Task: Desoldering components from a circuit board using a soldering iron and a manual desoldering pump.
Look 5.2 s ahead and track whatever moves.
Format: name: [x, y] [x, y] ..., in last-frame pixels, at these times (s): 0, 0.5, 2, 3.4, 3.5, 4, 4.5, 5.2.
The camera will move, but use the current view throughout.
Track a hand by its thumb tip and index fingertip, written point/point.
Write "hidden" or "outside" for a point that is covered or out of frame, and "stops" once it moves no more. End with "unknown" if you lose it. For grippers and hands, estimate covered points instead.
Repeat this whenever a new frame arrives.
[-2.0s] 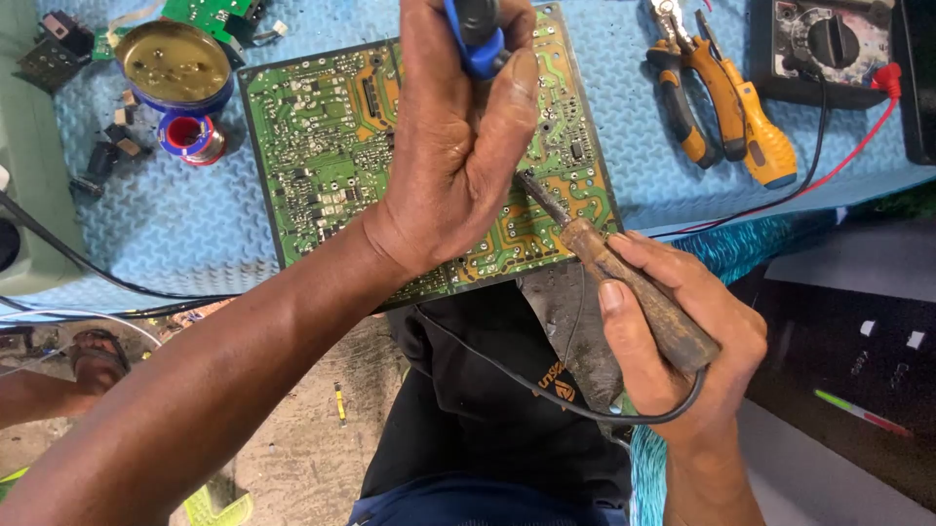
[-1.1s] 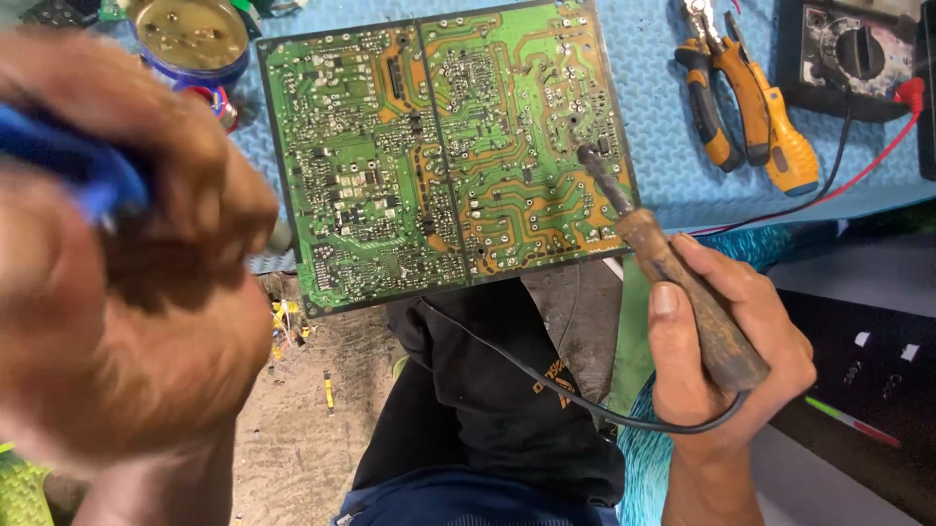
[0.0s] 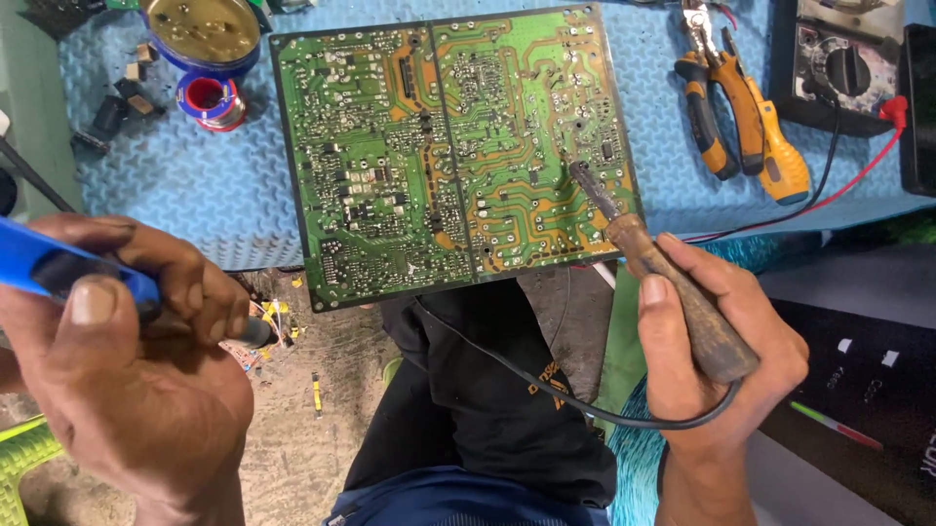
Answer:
blue and silver desoldering pump: [132, 297] [145, 264] [580, 52] [399, 291] [387, 299] [353, 310] [423, 195] [571, 38]
left hand: [114, 285]/[123, 254] [60, 319]/[108, 226] [626, 67]/outside [347, 333]/[452, 306] [324, 345]/[439, 314] [264, 334]/[410, 354] [437, 220]/[473, 189] [609, 48]/outside
right hand: [660, 287]/[671, 246] [662, 280]/[672, 244] [651, 298]/[666, 260] [648, 287]/[666, 252] [653, 287]/[669, 249] [648, 283]/[657, 246] [652, 282]/[660, 247] [641, 285]/[657, 255]

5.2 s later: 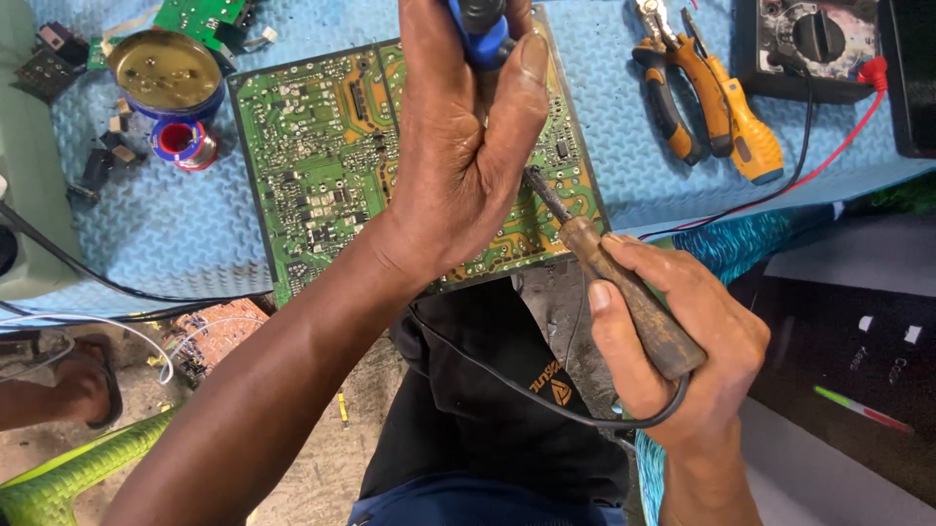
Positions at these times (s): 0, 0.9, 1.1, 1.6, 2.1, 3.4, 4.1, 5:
blue and silver desoldering pump: [488, 50] [375, 101] [392, 104] [483, 40] [510, 46] [47, 407] [42, 413] [83, 409]
left hand: [532, 53]/outside [301, 26]/[426, 105] [371, 3]/[439, 128] [527, 35]/outside [551, 63]/outside outside/[8, 371] outside/[63, 378] outside/[139, 383]

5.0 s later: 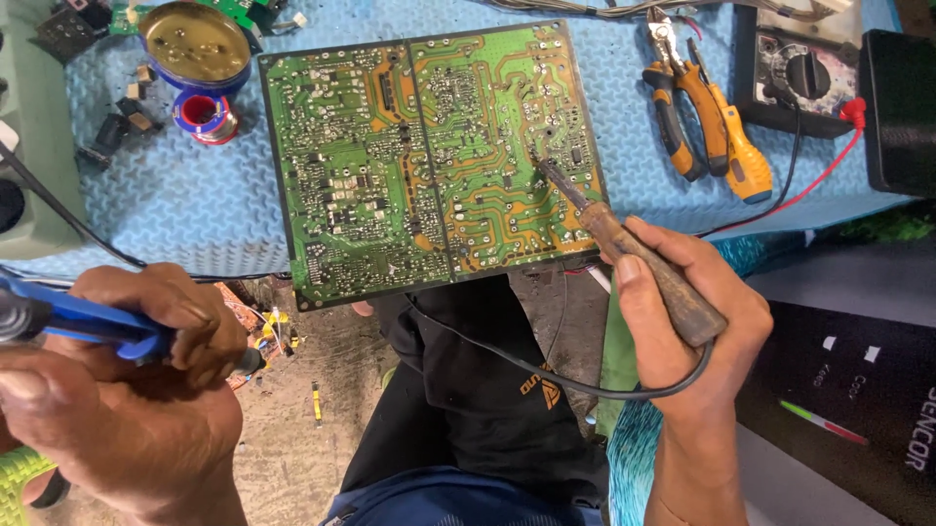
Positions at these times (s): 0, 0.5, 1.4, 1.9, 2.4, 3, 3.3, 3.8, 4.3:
wooden-handled soldering iron: [624, 248] [626, 251] [285, 110] [266, 74] [653, 245] [624, 248] [618, 246] stops
blue and silver desoldering pump: [143, 340] [138, 350] [102, 340] [91, 350] [105, 336] [142, 330] [121, 339] [119, 341] [107, 343]
left hand: [24, 369]/[181, 329] [22, 387]/[187, 351] [109, 345]/[102, 311] [85, 360]/[107, 313] [99, 352]/[109, 290] [136, 341]/[158, 284] [129, 348]/[120, 290] [106, 356]/[111, 278] [96, 373]/[130, 326]
right hand: [631, 263]/[636, 232] [631, 266]/[636, 235] [278, 154]/[262, 88] [248, 115]/[230, 38] [659, 251]/[663, 219] [630, 263]/[640, 233] [628, 262]/[635, 232] stops

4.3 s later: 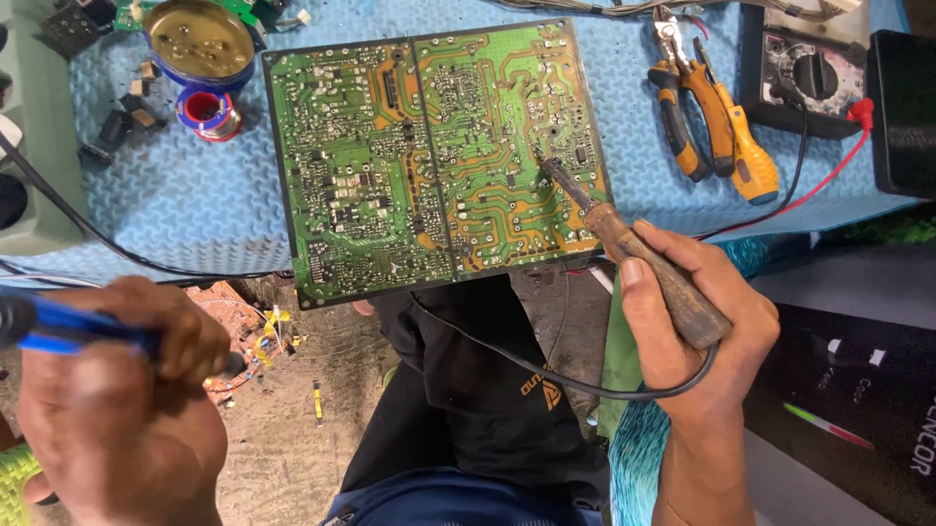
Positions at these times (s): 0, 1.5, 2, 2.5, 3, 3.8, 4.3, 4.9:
wooden-handled soldering iron: [627, 248] [631, 257] [649, 262] [644, 254] [632, 249] [637, 241] stops
blue and silver desoldering pump: [124, 336] [548, 39] [578, 61] [356, 53] [187, 294] [191, 341] [256, 294] [259, 299]
left hand: [115, 365]/[146, 319] [591, 63]/outside [614, 73]/outside [369, 37]/outside [196, 307]/[180, 262] [221, 334]/[219, 311] [305, 277]/[277, 257] [309, 278]/[282, 262]
right hand: [636, 267]/[649, 233] [635, 274]/[647, 239] [650, 280]/[666, 244] [647, 272]/[666, 237] [636, 267]/[648, 234] [644, 257]/[652, 228] [646, 254]/[652, 220] [650, 258]/[654, 229]

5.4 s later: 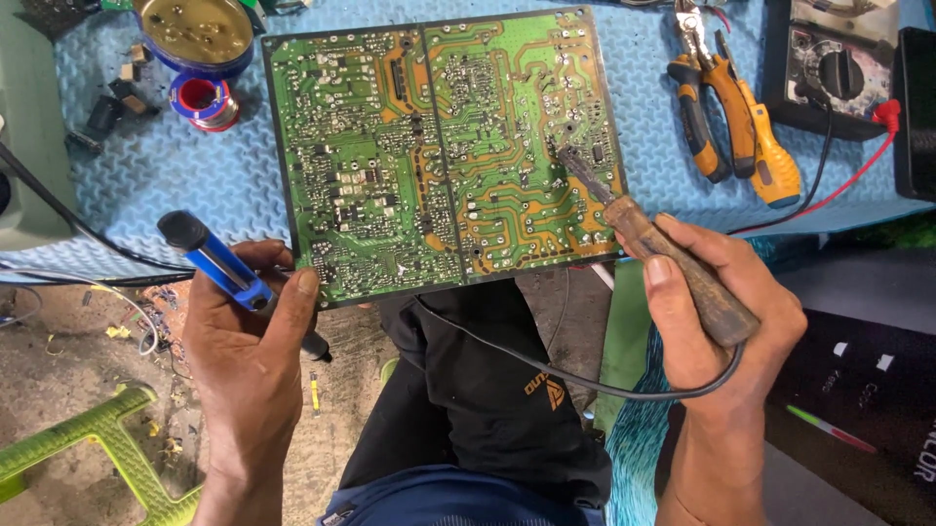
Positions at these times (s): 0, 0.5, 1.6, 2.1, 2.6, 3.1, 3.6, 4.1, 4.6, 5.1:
wooden-handled soldering iron: [652, 243] [654, 245] [647, 249] [649, 252] [644, 253] [645, 252] [715, 271] [662, 257] [453, 171] [260, 52]
blue and silver desoldering pump: [253, 294] [253, 295] [171, 347] [197, 159] [536, 22] [542, 23] [605, 19] [228, 114] [34, 320] [53, 365]
left hand: [307, 277]/[275, 254] [309, 278]/[279, 258] [161, 345]/[219, 347] [208, 177]/[192, 212] [579, 35]/outside [585, 30]/outside [645, 28]/outside [215, 143]/[276, 136] [62, 310]/[33, 278] [83, 353]/[74, 330]
right hand: [660, 263]/[671, 229] [664, 267]/[675, 231] [650, 270]/[663, 232] [652, 274]/[665, 238] [650, 275]/[662, 237] [648, 276]/[665, 238] [713, 310]/[747, 269] [661, 282]/[685, 245] [444, 213]/[453, 134] [250, 99]/[227, 22]

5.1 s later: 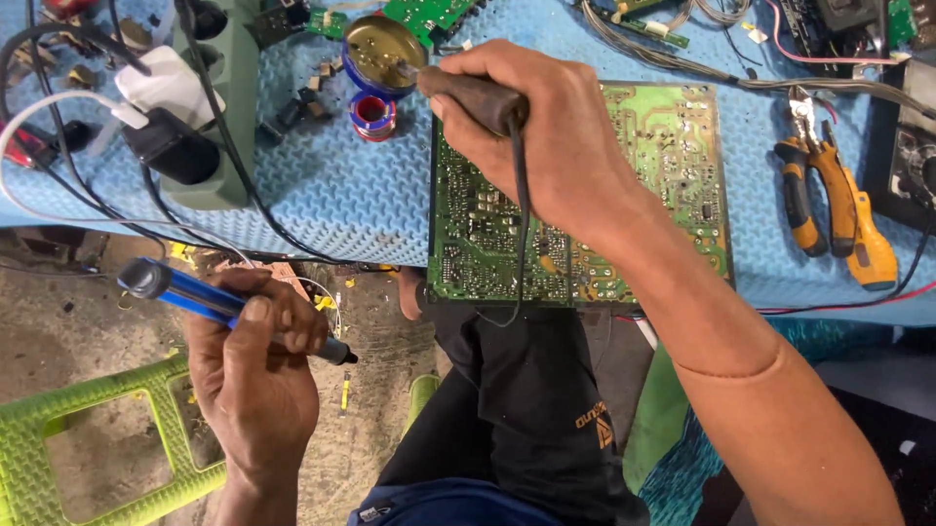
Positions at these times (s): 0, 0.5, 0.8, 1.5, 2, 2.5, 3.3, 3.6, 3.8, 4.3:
wooden-handled soldering iron: [461, 92] [819, 284] [782, 319] [763, 311] stops
blue and silver desoldering pump: [241, 313] [298, 292] [353, 261] [379, 274] [378, 274] [374, 273] [326, 288] [321, 320] [331, 314] [493, 137]
left hand: [262, 307]/[260, 287] [327, 282]/[318, 269] [398, 254]/[378, 233] [426, 269]/[404, 246] [427, 267]/[406, 248] [422, 263]/[406, 250] [305, 293]/[331, 274] [310, 315]/[332, 336] [327, 315]/[343, 327] [534, 148]/[526, 141]
right hand: [442, 126]/[441, 66] [828, 306]/[844, 269] [786, 336]/[804, 308] [770, 331]/[785, 301] [763, 324]/[778, 295] [768, 323]/[776, 295] stops

